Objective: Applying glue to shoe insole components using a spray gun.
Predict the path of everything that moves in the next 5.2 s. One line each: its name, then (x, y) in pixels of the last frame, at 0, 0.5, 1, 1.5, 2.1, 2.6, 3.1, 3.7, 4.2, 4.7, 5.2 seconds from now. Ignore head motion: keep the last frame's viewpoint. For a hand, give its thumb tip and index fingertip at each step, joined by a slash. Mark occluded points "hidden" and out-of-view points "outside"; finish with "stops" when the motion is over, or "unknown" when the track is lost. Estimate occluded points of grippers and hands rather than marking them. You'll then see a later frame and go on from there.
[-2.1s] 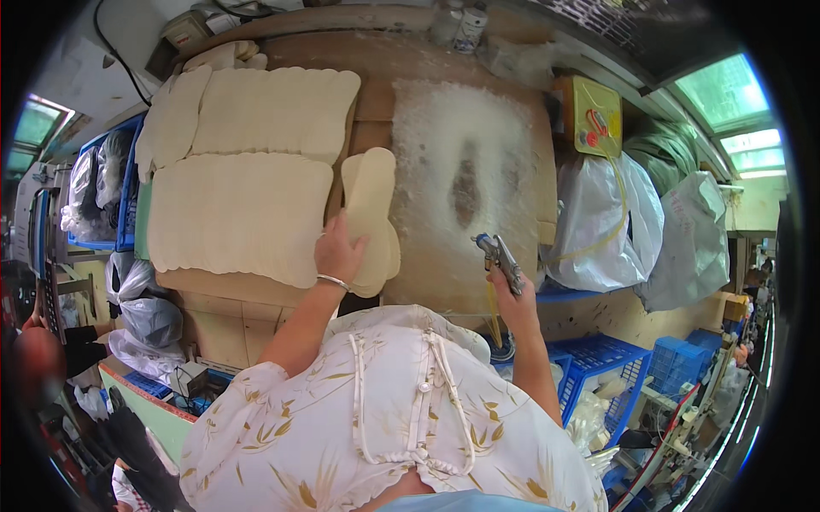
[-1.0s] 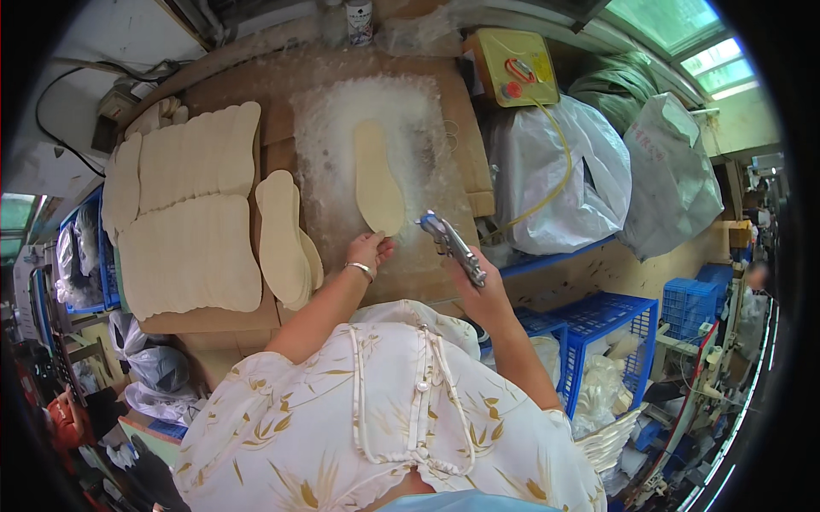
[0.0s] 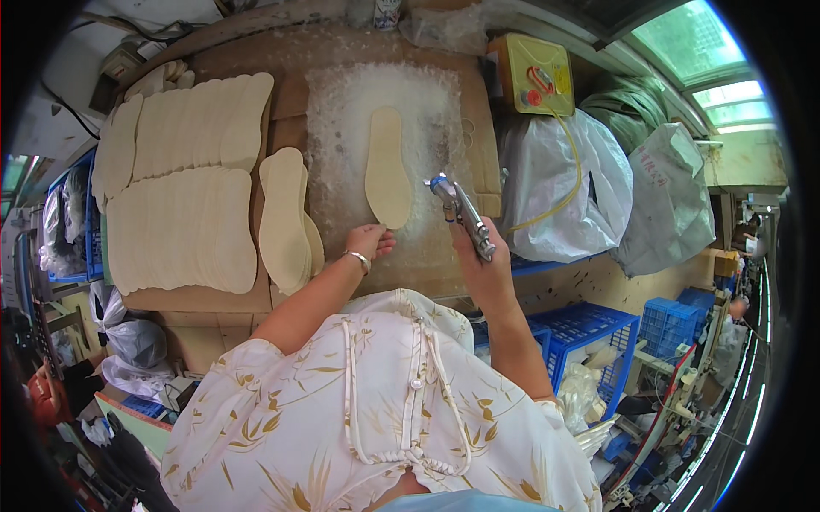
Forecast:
metal spray gun with blue nozzle: (463, 215) (465, 222) (470, 218) (464, 235) (464, 251) (468, 260) (457, 276) (455, 289) (465, 289) (452, 297) (458, 262)
right hand: (456, 229)/(462, 229) (458, 238)/(462, 234) (458, 237)/(466, 235) (460, 247)/(467, 247) (460, 267)/(467, 261) (459, 279)/(468, 273) (454, 294)/(463, 286) (456, 304)/(460, 300) (460, 307)/(465, 304) (450, 310)/(459, 307) (454, 281)/(462, 277)

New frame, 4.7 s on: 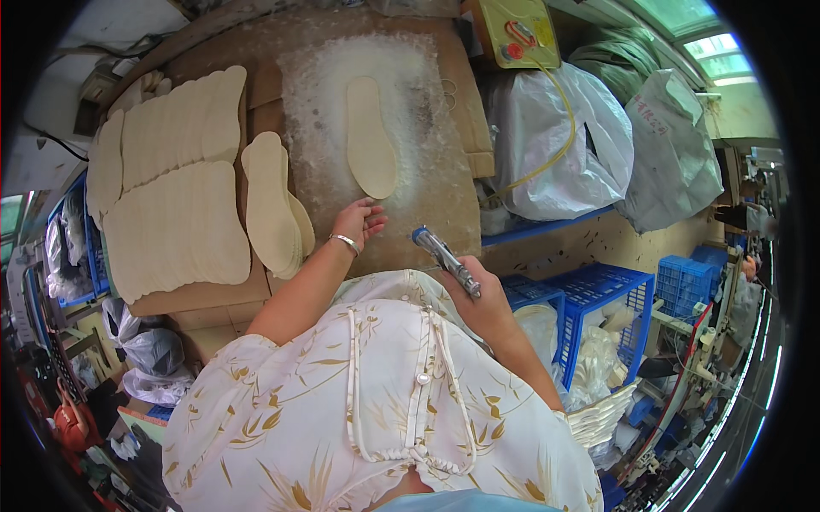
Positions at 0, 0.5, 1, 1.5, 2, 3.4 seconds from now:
metal spray gun with blue nozzle: (446, 260) (447, 222) (467, 206) (453, 218) (425, 198) (400, 197)
beige shoe insole: (369, 138) (369, 138) (380, 137) (336, 123) (136, 137) hidden
left hand: (369, 210)/(371, 200) (369, 199)/(371, 198) (368, 190)/(368, 187) (309, 152)/(311, 150) (138, 190)/(139, 184) (264, 222)/(244, 207)
right hand: (445, 275)/(455, 270) (445, 243)/(454, 237) (458, 227)/(462, 214) (450, 238)/(452, 231) (426, 211)/(424, 214) (395, 211)/(399, 216)

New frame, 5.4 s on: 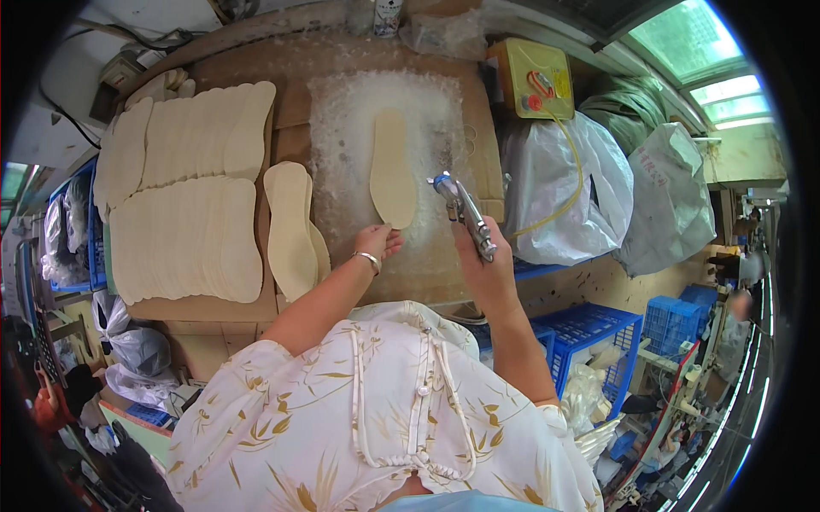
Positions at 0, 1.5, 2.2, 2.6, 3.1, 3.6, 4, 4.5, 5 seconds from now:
metal spray gun with blue nozzle: (465, 214) (467, 224) (468, 239) (461, 249) (469, 252) (453, 272) (456, 280) (467, 281) (464, 291)
right hand: (459, 228)/(467, 228) (456, 240)/(463, 239) (458, 254)/(465, 252) (455, 263)/(465, 259) (459, 270)/(468, 266) (453, 288)/(462, 281) (454, 296)/(462, 289) (462, 299)/(467, 292) (459, 309)/(468, 302)

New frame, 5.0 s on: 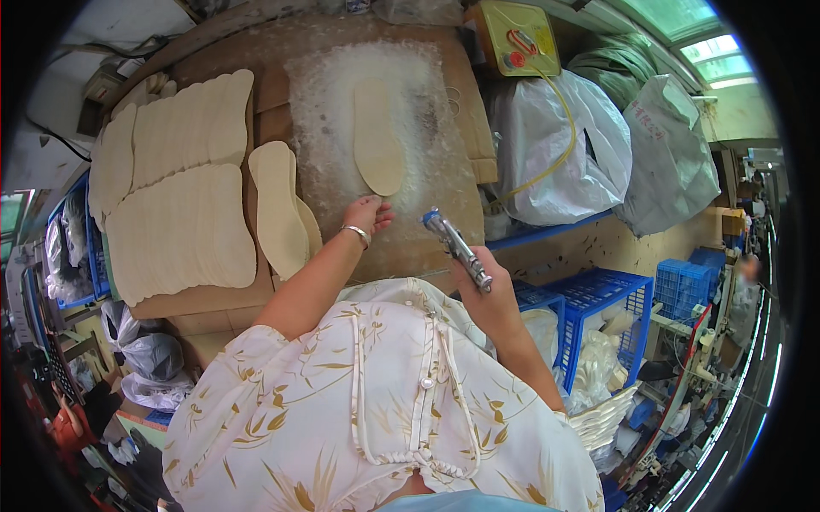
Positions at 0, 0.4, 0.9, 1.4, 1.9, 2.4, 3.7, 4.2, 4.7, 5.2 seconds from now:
metal spray gun with blue nozzle: (457, 248) (465, 246) (457, 255) (465, 253) (468, 253) (466, 241) (478, 231) (455, 193) (468, 198) (438, 194)
beige shoe insole: (377, 137) (377, 137) (377, 137) (377, 137) (377, 137) (377, 137) (376, 139) (380, 138) (351, 123) (146, 113)
left hand: (379, 198)/(382, 199) (379, 201)/(380, 198) (378, 203)/(380, 198) (379, 210)/(379, 199) (380, 213)/(380, 199) (380, 210)/(380, 199) (379, 182)/(376, 184) (367, 178)/(368, 181) (324, 134)/(323, 138) (136, 159)/(135, 160)
right hand: (454, 268)/(463, 260) (456, 268)/(465, 261) (456, 271)/(465, 264) (459, 273)/(467, 266) (460, 272)/(470, 268) (461, 258)/(470, 255) (471, 243)/(470, 245) (447, 201)/(443, 214) (466, 205)/(461, 212) (434, 203)/(433, 206)

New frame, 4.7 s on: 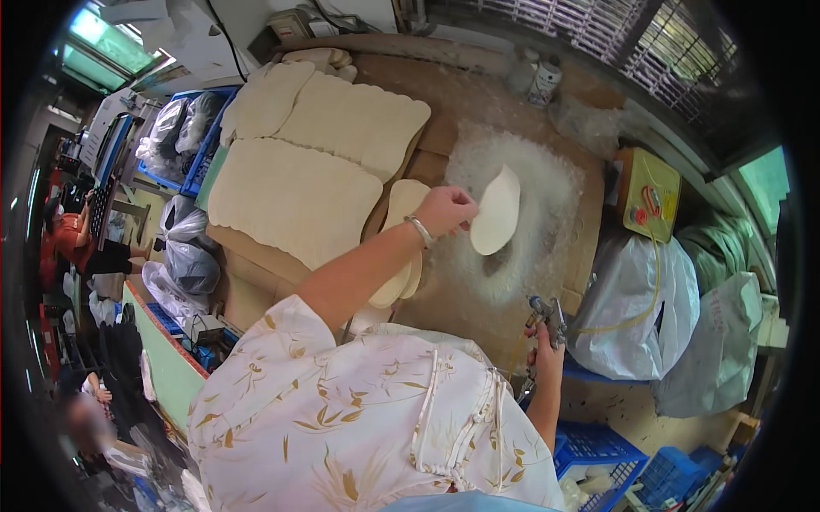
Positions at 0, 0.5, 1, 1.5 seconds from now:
metal spray gun with blue nozzle: (548, 319) (528, 303) (519, 309) (523, 319)
beige shoe insole: (497, 211) (328, 83) (290, 102) (291, 93)
left hand: (473, 208)/(470, 209) (300, 115)/(297, 115) (274, 119)/(272, 120) (282, 118)/(273, 115)
right hand: (544, 324)/(536, 327) (522, 309)/(519, 311) (513, 317)/(512, 318) (515, 326)/(511, 327)

